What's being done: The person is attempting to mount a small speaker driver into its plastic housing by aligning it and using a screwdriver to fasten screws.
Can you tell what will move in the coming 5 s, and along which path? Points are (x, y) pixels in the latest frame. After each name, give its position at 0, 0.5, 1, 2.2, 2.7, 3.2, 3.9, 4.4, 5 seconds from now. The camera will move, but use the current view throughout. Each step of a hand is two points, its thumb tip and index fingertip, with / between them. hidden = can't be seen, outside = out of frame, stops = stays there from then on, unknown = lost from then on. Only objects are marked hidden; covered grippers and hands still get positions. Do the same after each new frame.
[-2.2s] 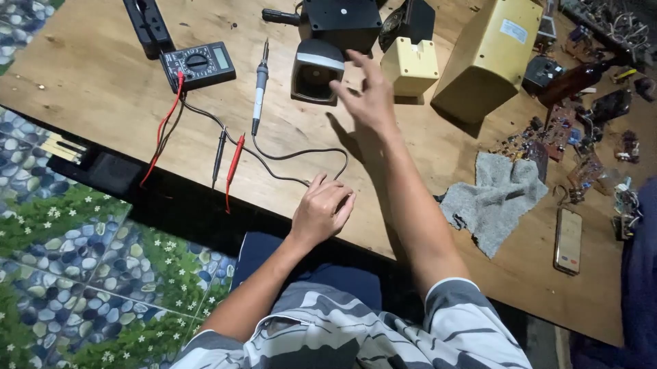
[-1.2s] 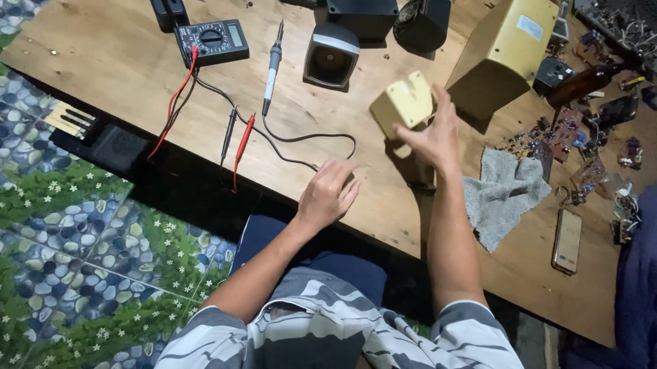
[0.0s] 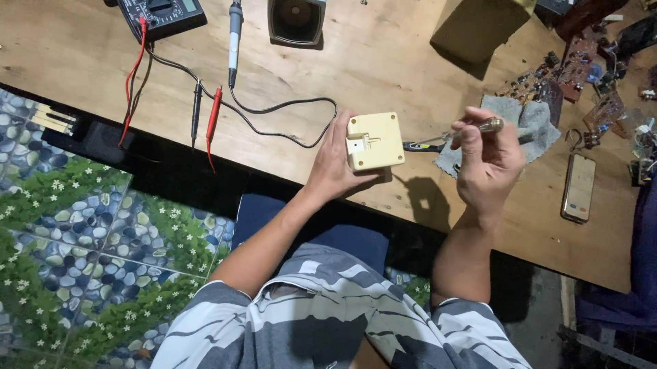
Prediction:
clear-handled screwdriver: (464, 131) (443, 145) (445, 134) (413, 137) (414, 139) (431, 139) (420, 96) (404, 96) (404, 96)
left hand: (377, 176)/(354, 106) (387, 167)/(343, 112) (387, 167)/(343, 114) (383, 167)/(347, 111) (381, 168)/(353, 99) (378, 169)/(347, 104) (383, 166)/(346, 107) stops
right hand: (469, 126)/(467, 110) (443, 140)/(443, 125) (445, 128)/(463, 109) (403, 131)/(412, 115) (401, 134)/(413, 108) (425, 131)/(446, 110) (422, 86)/(438, 64) (394, 96)/(403, 67) (390, 92)/(405, 63)

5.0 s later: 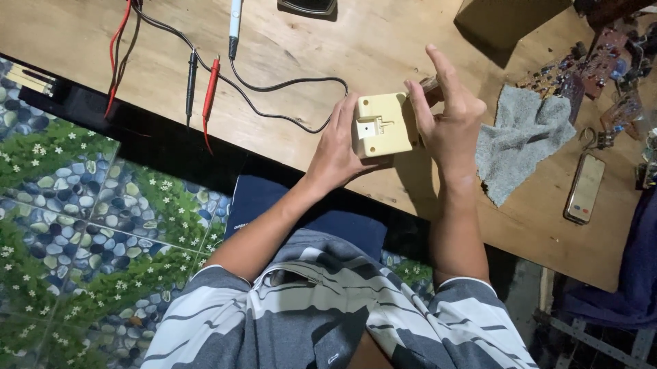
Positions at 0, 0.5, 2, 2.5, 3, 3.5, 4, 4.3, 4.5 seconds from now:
clear-handled screwdriver: (426, 87) (425, 89) (382, 146) (400, 147) (456, 139) (433, 138) stops
left hand: (391, 157)/(357, 92) (392, 161)/(356, 93) (368, 147)/(356, 91) (383, 155)/(355, 92) (395, 161)/(352, 94) (389, 161)/(356, 92) stops
right hand: (410, 80)/(433, 50) (414, 87)/(432, 49) (370, 149)/(376, 115) (404, 145)/(420, 122) (467, 136)/(491, 115) (423, 135)/(437, 109) (418, 135)/(443, 102) (422, 139)/(442, 102) (422, 139)/(441, 102)

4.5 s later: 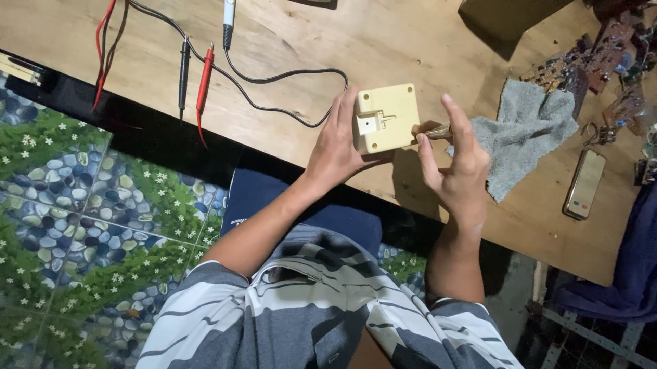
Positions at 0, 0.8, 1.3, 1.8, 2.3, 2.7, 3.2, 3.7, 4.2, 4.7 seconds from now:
small cream plastic speaker housing: (387, 119) (402, 125) (407, 125) (425, 110) (465, 97) (473, 97) (480, 94) (483, 93) (502, 94) (545, 104)
clear-handled screwdriver: (435, 132) (509, 117) (451, 117) (467, 110) (445, 161) (441, 163) (442, 162) (442, 161) (453, 162) (479, 164)
left hand: (390, 158)/(357, 85) (390, 170)/(366, 86) (373, 172)/(378, 97) (391, 167)/(383, 109) (390, 165)/(382, 106) (388, 164)/(377, 108) stops
right hand: (426, 134)/(447, 97) (436, 137)/(493, 81) (405, 156)/(439, 91) (428, 138)/(456, 94) (504, 99)/(459, 76) (516, 101)/(461, 78) (517, 101)/(456, 85) (512, 106)/(450, 91) (524, 106)/(465, 98) (585, 130)/(540, 92)

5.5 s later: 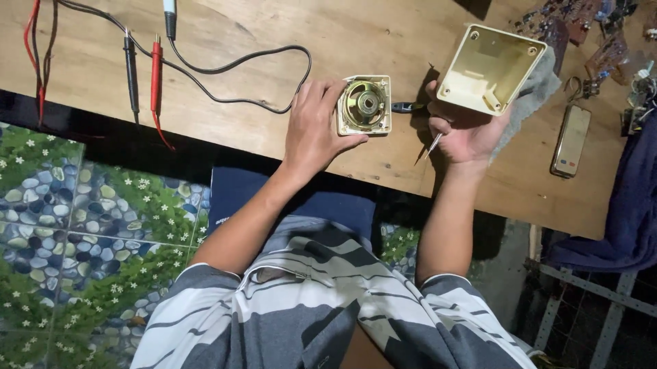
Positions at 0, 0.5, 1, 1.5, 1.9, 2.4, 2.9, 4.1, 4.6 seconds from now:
small cream plastic speaker housing: (490, 70) (449, 35) (408, 32) (413, 27) stops
clear-handled screwdriver: (434, 142) (488, 47) (451, 24) (473, 44) (467, 89) (477, 92) (450, 37) (488, 21) (387, 55)
left hand: (364, 143)/(345, 86) (366, 137)/(346, 83) (361, 129)/(337, 68) (361, 128)/(343, 73) (368, 128)/(343, 72) stops
right hand: (514, 85)/(460, 67) (463, 44)/(471, 29) (405, 46)/(447, 14) (460, 40)/(455, 31) (455, 81)/(445, 81) (480, 84)/(470, 84) (406, 63)/outside (479, 28)/(475, 16) (398, 49)/(397, 39)

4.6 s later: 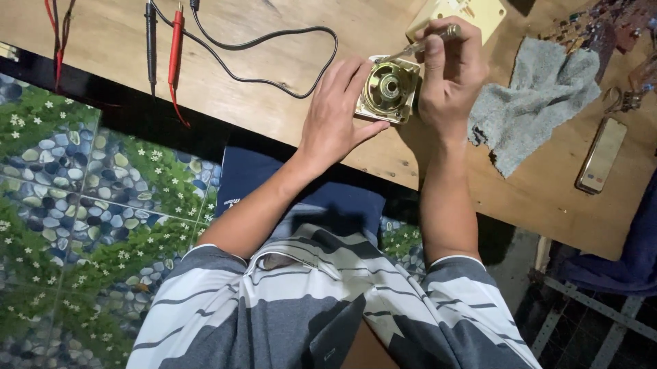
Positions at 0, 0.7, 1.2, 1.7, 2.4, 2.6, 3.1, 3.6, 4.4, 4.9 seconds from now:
clear-handled screwdriver: (419, 46) (424, 47) (424, 47) (422, 47) (417, 47) (415, 46) (409, 38) (398, 44) (391, 46) (387, 53)
left hand: (388, 124)/(369, 62) (388, 121)/(373, 63) (392, 123)/(364, 43) (394, 127)/(379, 47) (388, 120)/(374, 49) (393, 119)/(375, 48) (396, 120)/(373, 45) (393, 122)/(372, 45) (396, 122)/(371, 48) (394, 123)/(371, 52)
right hand: (433, 40)/(432, 30) (442, 44)/(441, 33) (442, 43)/(441, 34) (438, 45)/(438, 34) (433, 46)/(435, 33) (429, 43)/(434, 32) (411, 22)/(424, 1) (404, 30)/outside (396, 24)/(416, 27) (389, 32)/(407, 38)

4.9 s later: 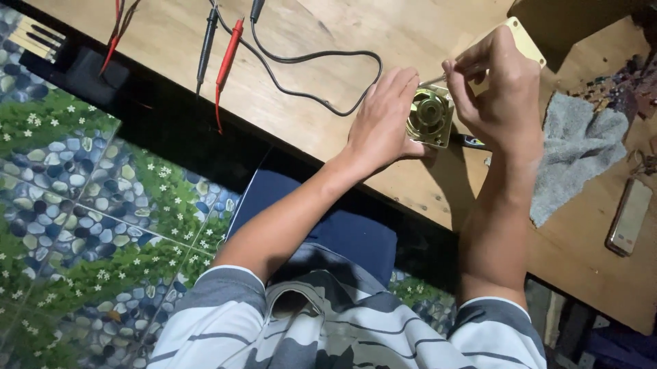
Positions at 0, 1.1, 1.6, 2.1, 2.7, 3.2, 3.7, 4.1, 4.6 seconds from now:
right hand: (447, 57)/(467, 64) (492, 27)/(487, 64) (520, 23)/(483, 51) (524, 31)/(499, 40) (520, 35)/(482, 68) (505, 17)/(473, 71) (515, 20)/(474, 63) (511, 18)/(469, 71) (525, 20)/(473, 54)

